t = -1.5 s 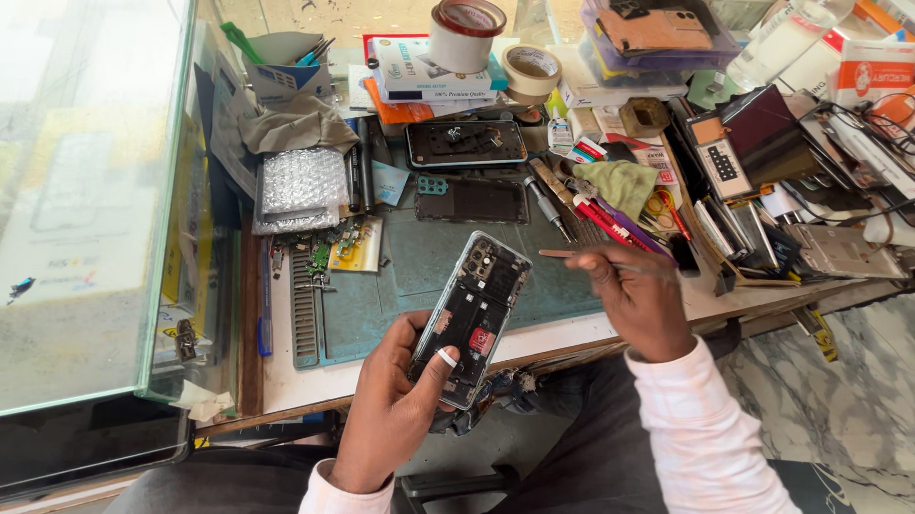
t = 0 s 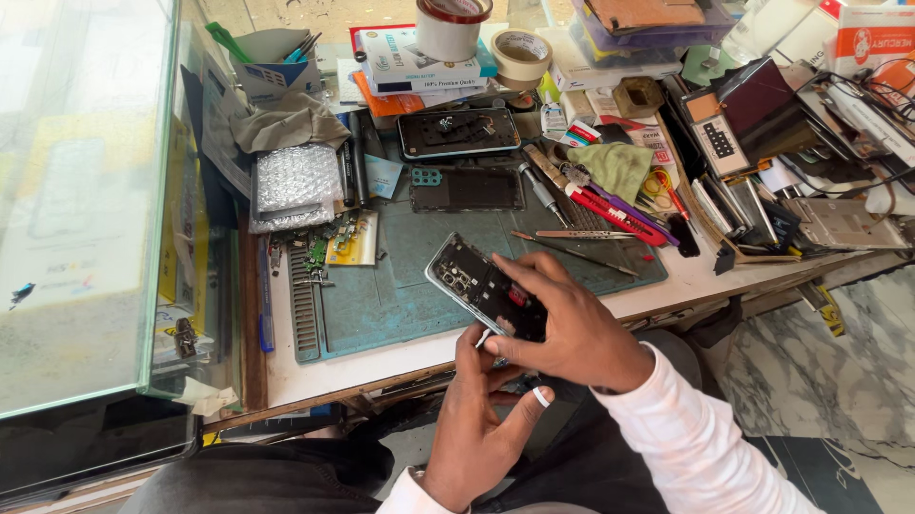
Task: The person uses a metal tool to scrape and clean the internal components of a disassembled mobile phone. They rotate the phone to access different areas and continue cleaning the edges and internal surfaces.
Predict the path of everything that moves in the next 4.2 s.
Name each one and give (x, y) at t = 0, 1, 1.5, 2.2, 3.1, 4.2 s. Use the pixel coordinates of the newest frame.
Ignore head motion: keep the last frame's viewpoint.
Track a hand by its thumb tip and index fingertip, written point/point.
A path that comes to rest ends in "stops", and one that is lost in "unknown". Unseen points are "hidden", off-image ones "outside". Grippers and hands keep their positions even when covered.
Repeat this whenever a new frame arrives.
opened smartphone with exposed circuitry and red sticker: (493, 297) (479, 284) stops
gray precision screwdriver: (542, 193) (542, 193) (543, 187) (553, 193) (501, 284) (496, 283)
left hand: (543, 391)/(490, 316) (434, 358)/(426, 318) (431, 353)/(422, 349) (443, 355)/(435, 347) stops
right hand: (495, 349)/(496, 254) (527, 288)/(520, 239) (553, 210)/(557, 184) (552, 205)/(564, 178) (501, 304)/(505, 244) (486, 317)/(490, 257)

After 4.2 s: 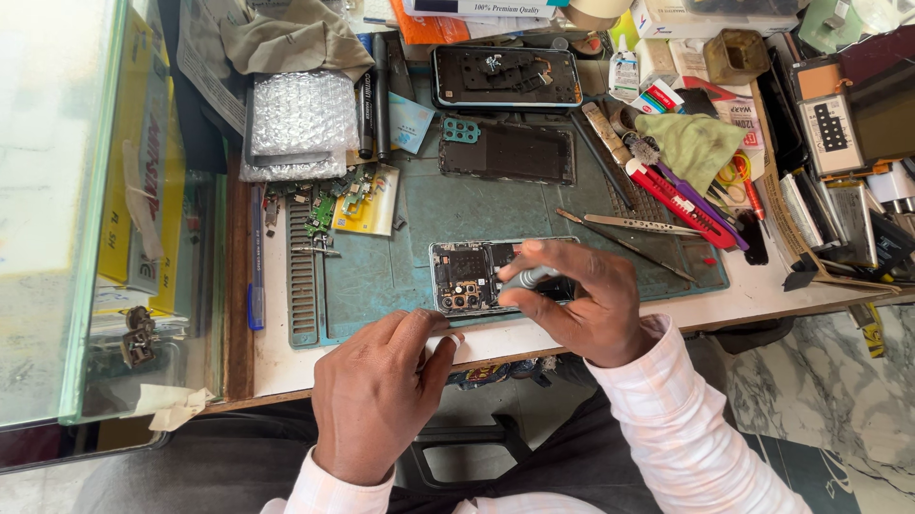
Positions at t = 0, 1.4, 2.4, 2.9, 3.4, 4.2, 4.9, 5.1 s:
gray precision screwdriver: (529, 278) (520, 272) (520, 273) (520, 277) (518, 280) (533, 270) (530, 280) (529, 301)
left hand: (448, 342)/(438, 332) (452, 336)/(441, 325) (453, 334)/(441, 325) (451, 334)/(438, 330) (445, 335)/(435, 329) (465, 324)/(447, 324) (461, 341)/(446, 334) (452, 365)/(439, 354)
right hand: (506, 305)/(524, 243) (539, 271)/(524, 215) (538, 275)/(520, 221) (535, 282)/(522, 226) (529, 284)/(518, 232) (532, 276)/(542, 223) (525, 315)/(533, 233) (524, 349)/(533, 280)

